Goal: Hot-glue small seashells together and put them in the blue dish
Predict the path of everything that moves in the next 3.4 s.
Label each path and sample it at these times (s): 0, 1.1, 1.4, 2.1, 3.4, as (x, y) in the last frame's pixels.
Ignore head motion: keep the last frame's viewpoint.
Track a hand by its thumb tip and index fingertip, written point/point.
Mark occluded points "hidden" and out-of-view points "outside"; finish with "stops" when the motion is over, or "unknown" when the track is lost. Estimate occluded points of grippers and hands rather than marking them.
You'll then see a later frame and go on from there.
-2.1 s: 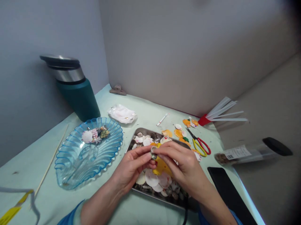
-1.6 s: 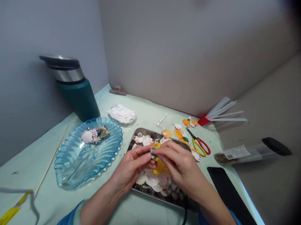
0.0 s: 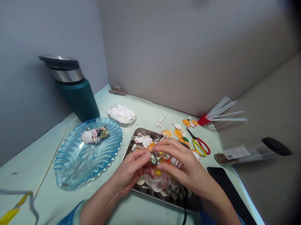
right hand: (159, 164)/(152, 151) (160, 164)/(155, 153) (159, 163)/(154, 154) (167, 151)/(159, 145) (174, 140)/(175, 142)

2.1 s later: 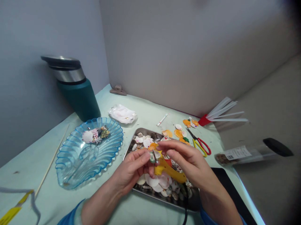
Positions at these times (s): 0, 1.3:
right hand: (168, 151)/(160, 145) (175, 140)/(176, 142)

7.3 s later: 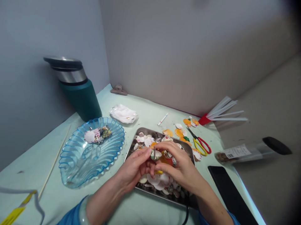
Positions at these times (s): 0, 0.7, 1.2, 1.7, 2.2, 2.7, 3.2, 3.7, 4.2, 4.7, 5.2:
left hand: (153, 150)/(158, 156) (153, 151)/(160, 152) (154, 152)/(158, 149) (155, 154)/(157, 147) (157, 156)/(157, 146) (157, 156)/(156, 149) (157, 156)/(156, 149) (155, 153)/(157, 150) (154, 150)/(158, 156) (155, 153)/(158, 153) (156, 153)/(160, 152)
right hand: (156, 164)/(155, 150) (161, 156)/(157, 151) (162, 159)/(159, 149) (161, 158)/(157, 152) (164, 155)/(161, 158) (164, 156)/(161, 159) (162, 156)/(159, 160) (165, 156)/(161, 157) (163, 160)/(156, 150) (161, 158)/(156, 148) (161, 158)/(157, 150)

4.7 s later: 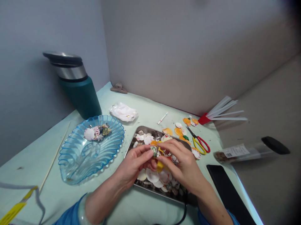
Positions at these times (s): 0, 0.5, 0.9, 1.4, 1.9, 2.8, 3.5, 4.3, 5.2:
right hand: (160, 156)/(156, 146) (160, 156)/(156, 148) (161, 156)/(156, 148) (160, 157)/(155, 148) (161, 156)/(155, 149) (161, 158)/(155, 147) (162, 159)/(155, 149) (161, 162)/(155, 152) (162, 162)/(155, 153)

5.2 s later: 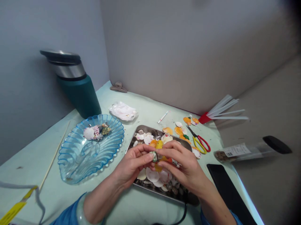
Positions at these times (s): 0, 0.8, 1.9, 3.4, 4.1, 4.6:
left hand: (156, 156)/(155, 151) (155, 152)/(155, 151) (156, 154)/(155, 152) (155, 152)/(159, 149) stops

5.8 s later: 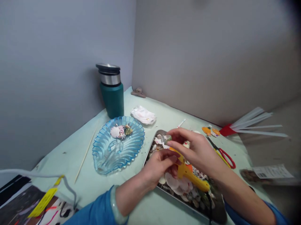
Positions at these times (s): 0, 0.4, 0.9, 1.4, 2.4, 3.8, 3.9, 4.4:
green glued seashell cluster: (167, 138) (133, 126) stops
yellow hot glue gun: (185, 171) (185, 171) (185, 171) (185, 171) (185, 171) (217, 172) (220, 172) (203, 172)
small round white seashell: hidden hidden hidden hidden (181, 165) (173, 148) stops
left hand: (182, 157)/(180, 159) (182, 162)/(178, 163) (182, 159)/(176, 160) (178, 152)/(178, 164) (190, 168)/(182, 163) (173, 151)/(173, 145) (173, 152)/(172, 144) (171, 147)/(172, 147)
right hand: (169, 142)/(167, 139) (134, 127)/(132, 126) (187, 144)/(189, 150) (205, 165)/(202, 164) (185, 170)/(177, 158) unknown

